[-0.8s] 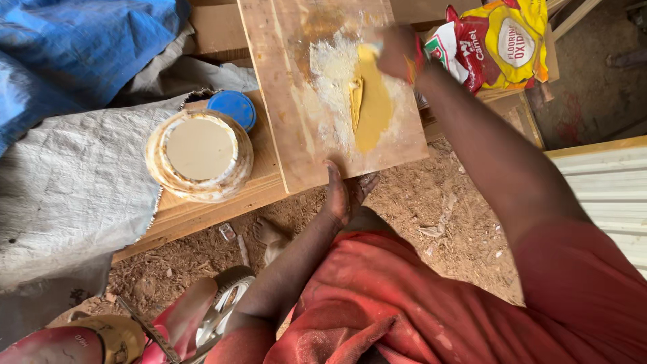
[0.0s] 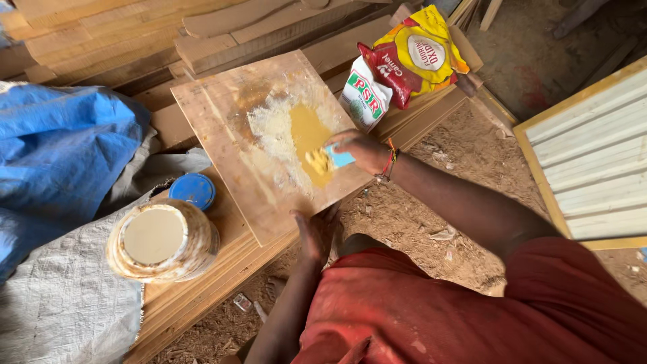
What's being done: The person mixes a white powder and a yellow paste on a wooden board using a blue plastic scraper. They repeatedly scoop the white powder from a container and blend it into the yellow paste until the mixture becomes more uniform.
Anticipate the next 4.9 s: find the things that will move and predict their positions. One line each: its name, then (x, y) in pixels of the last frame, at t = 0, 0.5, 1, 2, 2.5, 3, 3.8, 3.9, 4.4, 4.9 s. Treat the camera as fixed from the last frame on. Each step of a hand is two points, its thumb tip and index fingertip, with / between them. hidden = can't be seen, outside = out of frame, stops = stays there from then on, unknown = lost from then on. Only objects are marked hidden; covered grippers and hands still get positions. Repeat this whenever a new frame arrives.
blue plastic scraper: (336, 157) (363, 134) (321, 116) (316, 144) (334, 165) (368, 133) (364, 127) stops
round blue lid: (192, 191) (192, 191) (192, 191) (192, 191) (192, 191) (192, 191) (192, 191) (192, 191) (200, 176) (182, 142)
paste-smeared plastic jar: (162, 241) (162, 241) (162, 241) (162, 241) (162, 241) (162, 241) (162, 241) (162, 241) (162, 241) (189, 211)
left hand: (291, 213)/(330, 201) (301, 208)/(307, 203) (294, 212)/(309, 201) (291, 212)/(316, 214) (287, 216)/(306, 208) (288, 224)/(308, 224) (266, 257)/(283, 248) (270, 257)/(273, 259) (243, 245)/(167, 288) (236, 223)/(143, 244)
right hand: (333, 153)/(322, 150) (349, 136)/(339, 139) (324, 128)/(312, 118) (330, 154)/(323, 145) (348, 178)/(354, 177) (352, 130)/(358, 137) (358, 113)/(362, 106) (360, 117)/(363, 110) (226, 200)/(188, 170) (196, 175)/(140, 140)

